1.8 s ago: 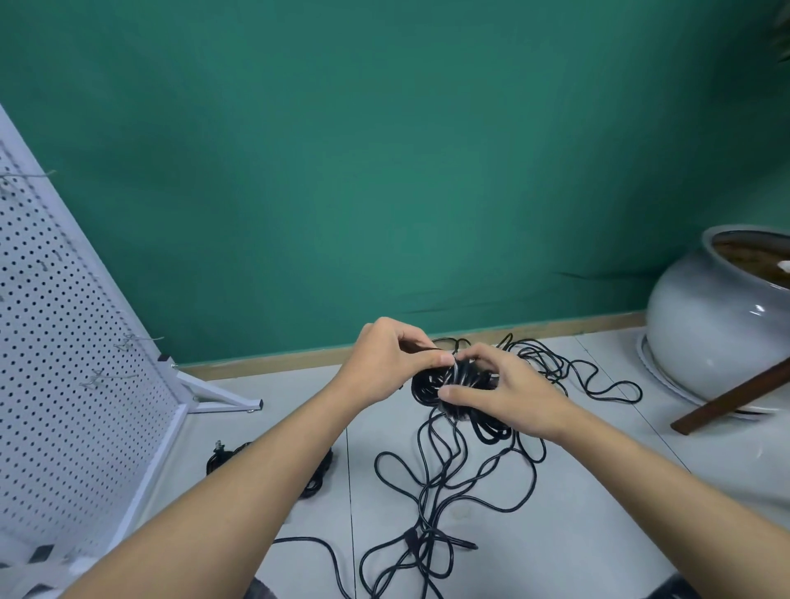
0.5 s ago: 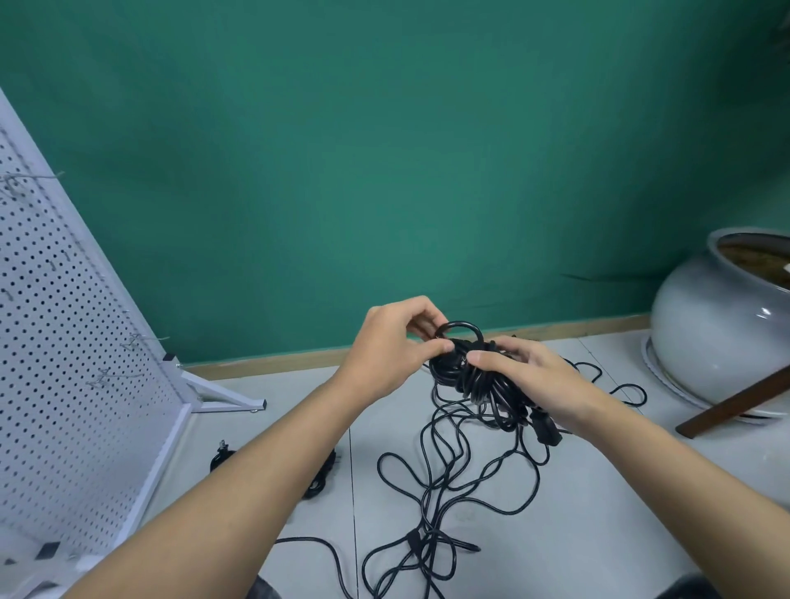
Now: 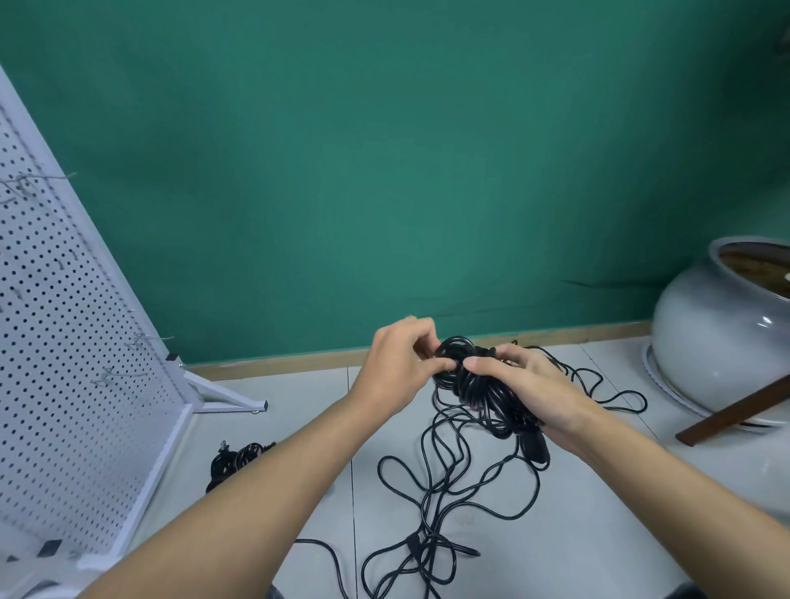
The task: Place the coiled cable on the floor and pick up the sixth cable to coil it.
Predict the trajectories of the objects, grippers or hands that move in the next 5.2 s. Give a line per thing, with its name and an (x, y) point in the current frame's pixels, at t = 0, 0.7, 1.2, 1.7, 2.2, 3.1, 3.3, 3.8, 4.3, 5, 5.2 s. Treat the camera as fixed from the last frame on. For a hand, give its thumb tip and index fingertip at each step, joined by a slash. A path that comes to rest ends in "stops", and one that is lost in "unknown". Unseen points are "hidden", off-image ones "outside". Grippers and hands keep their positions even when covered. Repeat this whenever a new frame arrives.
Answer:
bundled black power cable: (485, 388) (478, 364) (446, 363) (447, 374) (440, 378) (437, 380) (428, 368) (366, 349) (338, 351) (281, 405) (285, 422)
left hand: (455, 366)/(430, 360) (439, 347)/(458, 342) (444, 322)/(431, 321) (450, 330)/(441, 324) (466, 331)/(445, 323) (449, 347)/(447, 331) (434, 333)/(434, 319) (342, 307)/(352, 301) (309, 309)/(318, 303) (256, 367)/(266, 367) (267, 384)/(271, 386)
right hand: (466, 362)/(470, 363) (452, 385)/(481, 341) (451, 351)/(459, 311) (460, 342)/(476, 331) (458, 351)/(472, 342) (451, 372)/(466, 379) (444, 365)/(467, 381) (407, 397)/(429, 408) (380, 393)/(376, 382) (284, 435)/(303, 440) (291, 444)/(306, 450)

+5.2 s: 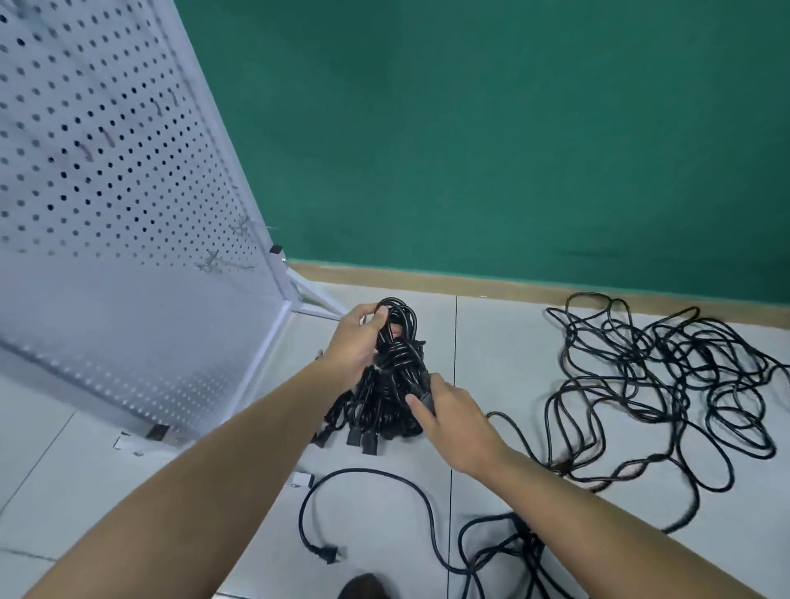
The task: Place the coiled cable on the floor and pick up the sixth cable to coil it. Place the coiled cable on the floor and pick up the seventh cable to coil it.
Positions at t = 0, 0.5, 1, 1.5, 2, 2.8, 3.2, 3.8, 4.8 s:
bundled black power cable: (401, 359) (454, 395) (445, 399) (440, 412) (449, 424) stops
long loose black power cable: (654, 389) (654, 389) (654, 389) (654, 389) (654, 389) (654, 389) (611, 417) (626, 442) (716, 276)
left hand: (385, 308)/(388, 311) (433, 396)/(430, 372) (446, 417)/(448, 393) (440, 430)/(443, 400) (461, 469)/(469, 445) (517, 543)/(541, 518) (541, 543)/(533, 532) (582, 552)/(580, 545) outside
right hand: (410, 392)/(426, 402) (455, 428)/(464, 434) (437, 442)/(438, 441) (427, 470)/(447, 447) (513, 529)/(508, 500) (586, 590)/(584, 561) (614, 591)/(624, 586) (659, 558)/(632, 556) outside

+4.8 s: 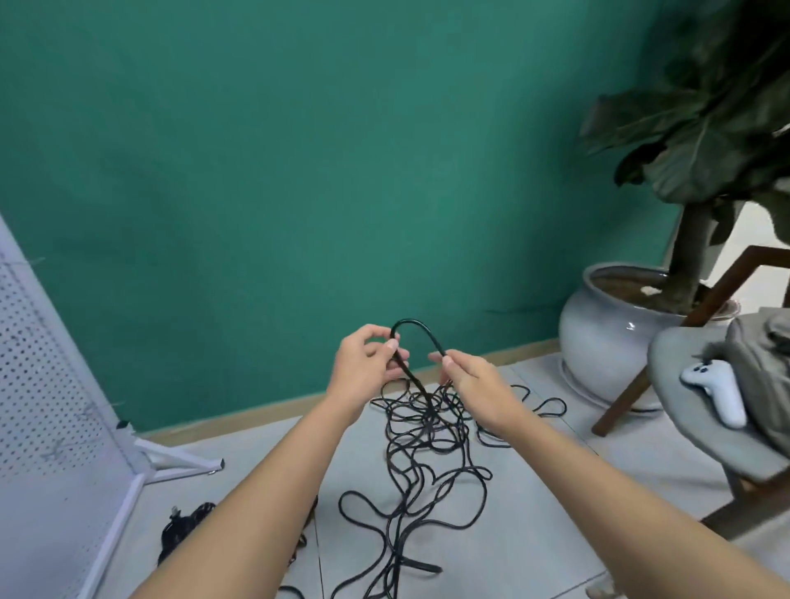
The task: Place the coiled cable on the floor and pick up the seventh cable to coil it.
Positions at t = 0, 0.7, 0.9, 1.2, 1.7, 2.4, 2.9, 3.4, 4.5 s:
long loose black power cable: (420, 346) (408, 378) (424, 368) (428, 368) (414, 392) (411, 396) (407, 386) (435, 372) (497, 374)
left hand: (392, 343)/(395, 341) (384, 340)/(387, 338) (391, 394)/(399, 388) (394, 429)/(399, 425) (389, 373)/(391, 375) (369, 362)/(370, 358) (376, 353)/(378, 355) (402, 394)/(424, 378) (447, 398)/(443, 402)
right hand: (444, 358)/(429, 366) (395, 371)/(396, 388) (407, 351)/(397, 359) (412, 342)/(403, 351) (384, 399)/(401, 391) (398, 384)/(417, 400) (400, 372)/(393, 378) (421, 353)/(416, 365) (481, 349)/(478, 361)

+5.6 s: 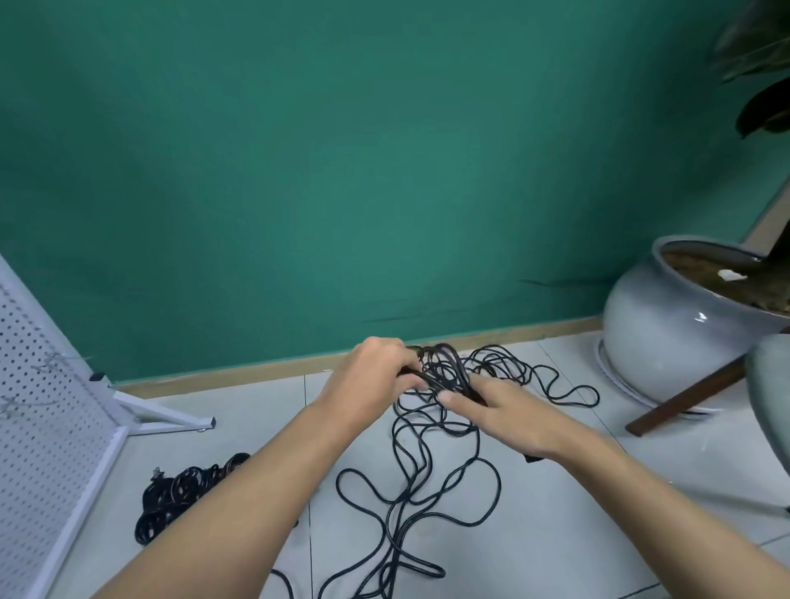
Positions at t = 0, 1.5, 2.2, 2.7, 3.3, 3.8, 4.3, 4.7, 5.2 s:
long loose black power cable: (454, 380) (437, 374) (552, 350) (506, 363) (388, 387) (415, 378) (430, 370) (425, 376) (452, 354)
left hand: (427, 378)/(420, 375) (401, 344)/(414, 360) (462, 443)/(459, 445) (388, 408)/(362, 429) (340, 363)/(340, 370) (385, 341)/(381, 346) (389, 351)/(391, 352) (393, 344)/(394, 347) (415, 435)/(426, 421)
right hand: (441, 387)/(459, 410) (432, 385)/(430, 390) (537, 337)/(534, 348) (493, 349)/(493, 364) (373, 390)/(386, 407) (408, 388)/(416, 404) (420, 374)/(420, 387) (410, 386)/(415, 400) (438, 344)/(436, 357)

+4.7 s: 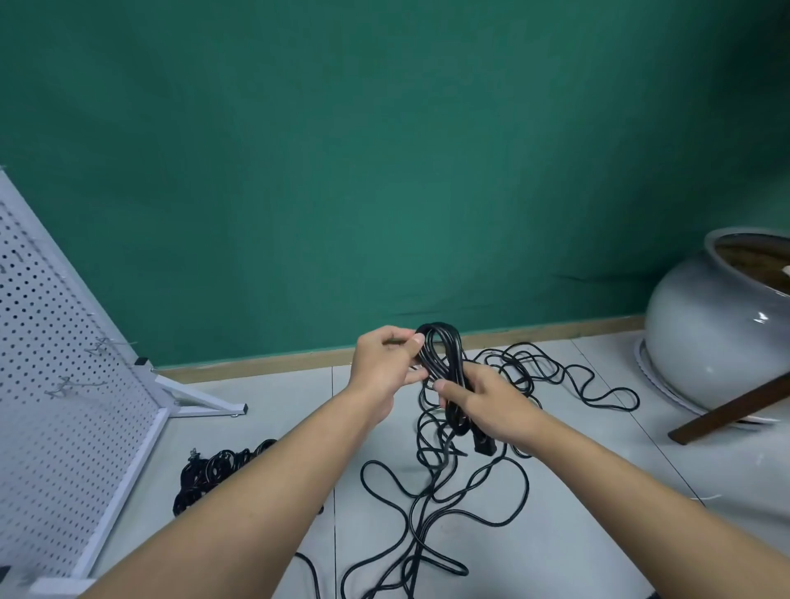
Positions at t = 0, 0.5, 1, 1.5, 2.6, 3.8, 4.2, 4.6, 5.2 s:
long loose black power cable: (451, 371) (480, 349) (497, 349) (457, 390) (498, 369) (553, 370) (467, 390) (447, 381) (449, 370)
left hand: (419, 337)/(419, 340) (439, 430)/(451, 417) (439, 377)/(424, 385) (451, 355)/(440, 356) (456, 337)/(458, 349) (489, 397)/(478, 405) (457, 357)/(448, 355) (416, 342)/(408, 346) (415, 340)/(413, 343)
right hand: (435, 381)/(440, 395) (465, 338)/(463, 352) (485, 343)/(489, 359) (436, 389)/(450, 407) (491, 366)/(481, 369) (539, 368)/(549, 387) (446, 397)/(469, 413) (437, 388)/(451, 403) (440, 378)/(437, 384)

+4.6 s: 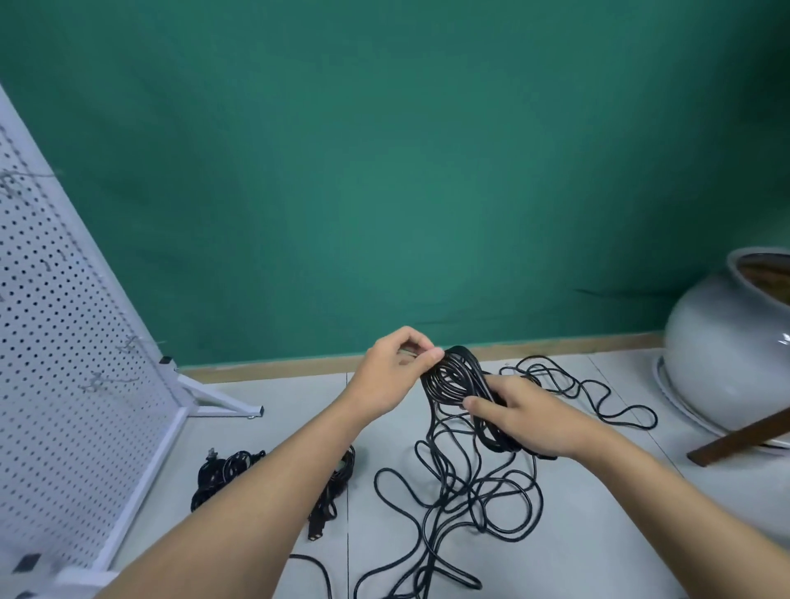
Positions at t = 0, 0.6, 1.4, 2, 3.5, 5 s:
long loose black power cable: (472, 390) (474, 380) (555, 367) (594, 378) (516, 405) (520, 384)
left hand: (442, 351)/(434, 355) (440, 349)/(438, 351) (508, 449)/(530, 424) (500, 405)/(498, 415) (489, 374)/(507, 358) (489, 349)/(486, 350)
right hand: (462, 397)/(475, 413) (465, 388)/(461, 393) (546, 359)/(538, 370) (583, 368)/(584, 387) (503, 398)/(511, 419) (506, 374)/(494, 368)

